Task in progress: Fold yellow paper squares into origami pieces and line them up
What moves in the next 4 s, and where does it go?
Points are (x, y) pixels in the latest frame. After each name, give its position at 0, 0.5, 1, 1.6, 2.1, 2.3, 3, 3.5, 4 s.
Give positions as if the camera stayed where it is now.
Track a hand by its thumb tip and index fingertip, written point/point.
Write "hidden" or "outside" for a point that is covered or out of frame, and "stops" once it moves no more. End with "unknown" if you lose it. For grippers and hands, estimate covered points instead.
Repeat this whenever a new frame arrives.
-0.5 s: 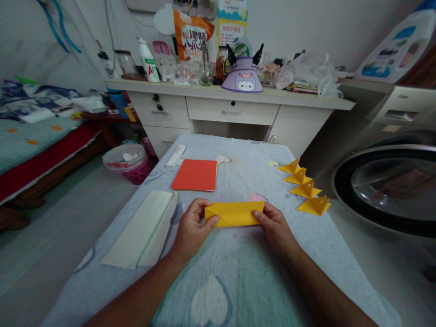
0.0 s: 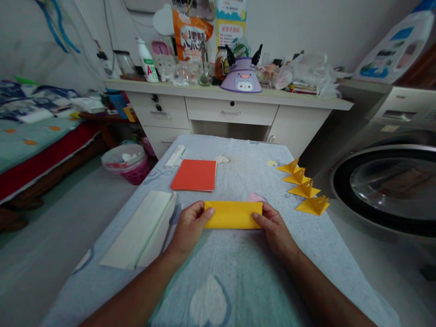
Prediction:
right hand: (253, 213)/(249, 208) (254, 210)/(250, 208) (256, 210)/(256, 212) (258, 210)/(258, 213) (258, 211)/(258, 212) (257, 210)/(258, 213) (257, 210)/(257, 212) (256, 210)/(257, 213) (253, 211)/(254, 216)

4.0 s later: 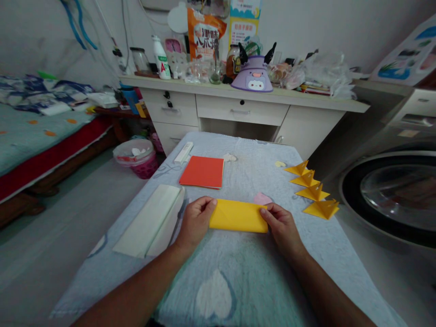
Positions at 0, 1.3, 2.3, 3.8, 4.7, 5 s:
left hand: (217, 202)/(218, 208) (219, 210)/(217, 214) (219, 209)/(216, 213) (216, 255)/(221, 235) (224, 250)/(227, 243) (222, 250)/(226, 243)
right hand: (260, 210)/(261, 215) (261, 213)/(257, 211) (247, 221)/(246, 216) (242, 227)/(240, 211) (247, 228)/(249, 200) (262, 228)/(265, 202)

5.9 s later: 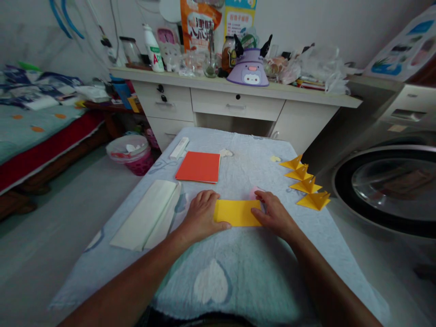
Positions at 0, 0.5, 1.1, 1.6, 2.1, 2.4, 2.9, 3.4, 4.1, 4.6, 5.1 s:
yellow paper square: (238, 213) (238, 210) (248, 223) (248, 224) (235, 206) (235, 205) (240, 202) (240, 196) (240, 206) (241, 197) (239, 197)
left hand: (228, 225)/(222, 198) (215, 196)/(222, 199) (224, 204)/(223, 195) (235, 216)/(231, 191) (223, 203)/(224, 191) (222, 201)/(225, 191) (221, 210)/(228, 202) (217, 206)/(222, 205) (219, 211)/(225, 206) (222, 206)/(221, 210) (225, 205)/(216, 185)
right hand: (255, 208)/(254, 194) (259, 204)/(258, 204) (271, 201)/(274, 208) (269, 199)/(274, 207) (255, 208)/(249, 195) (251, 212)/(243, 204) (257, 209)/(252, 202) (257, 209)/(253, 204) (259, 216)/(257, 209) (257, 208)/(253, 200) (256, 205)/(264, 184)

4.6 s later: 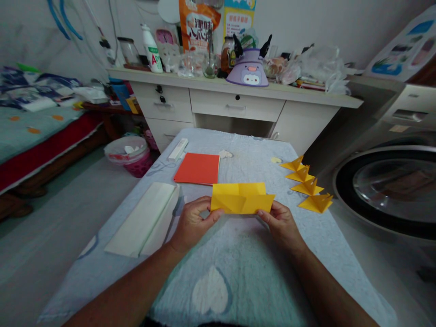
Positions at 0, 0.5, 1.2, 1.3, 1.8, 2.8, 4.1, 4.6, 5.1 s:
yellow paper square: (241, 200) (239, 200) (241, 210) stops
left hand: (221, 210)/(221, 214) (224, 208)/(215, 187) (226, 209)/(224, 208) (225, 208)/(222, 210) (225, 208)/(221, 211) (222, 206)/(218, 207) (219, 203)/(216, 207) stops
right hand: (257, 211)/(254, 203) (257, 208)/(265, 186) (259, 207)/(253, 202) (259, 207)/(253, 203) (262, 205)/(260, 208) stops

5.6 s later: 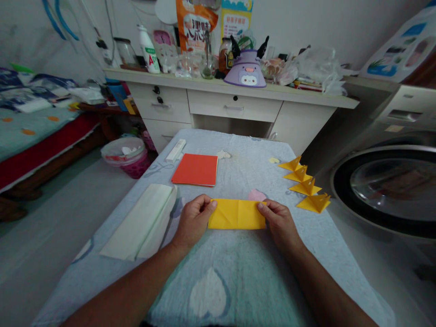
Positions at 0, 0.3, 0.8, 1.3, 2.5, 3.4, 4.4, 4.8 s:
yellow paper square: (237, 214) (237, 215) (236, 218) (236, 220) (234, 218) (237, 219) (243, 219) (246, 217)
left hand: (216, 203)/(212, 212) (216, 203)/(211, 213) (215, 205)/(212, 214) (216, 211)/(214, 215) (232, 224)/(225, 219) (211, 232)/(222, 212) (237, 235)/(240, 203) (234, 222)/(245, 207)
right hand: (258, 205)/(259, 213) (258, 205)/(259, 214) (254, 206)/(259, 216) (252, 207)/(257, 217) (234, 219)/(244, 212) (251, 224)/(261, 203) (259, 215)/(258, 211) (262, 216)/(263, 216)

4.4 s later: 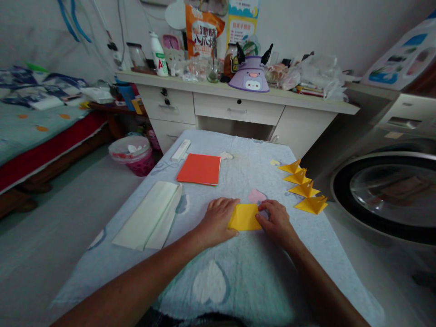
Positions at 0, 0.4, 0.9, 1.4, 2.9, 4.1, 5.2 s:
yellow paper square: (244, 217) (247, 215) (256, 205) (242, 209) (240, 207) stops
left hand: (237, 232)/(241, 202) (235, 219)/(245, 205) (234, 209)/(242, 217) (221, 206)/(228, 208) (220, 217)/(221, 219) stops
right hand: (259, 214)/(258, 211) (261, 214)/(262, 215) (273, 217)/(268, 211) (252, 231)/(248, 234) (252, 220)/(256, 226) (249, 220)/(252, 222) (253, 216)/(257, 222)

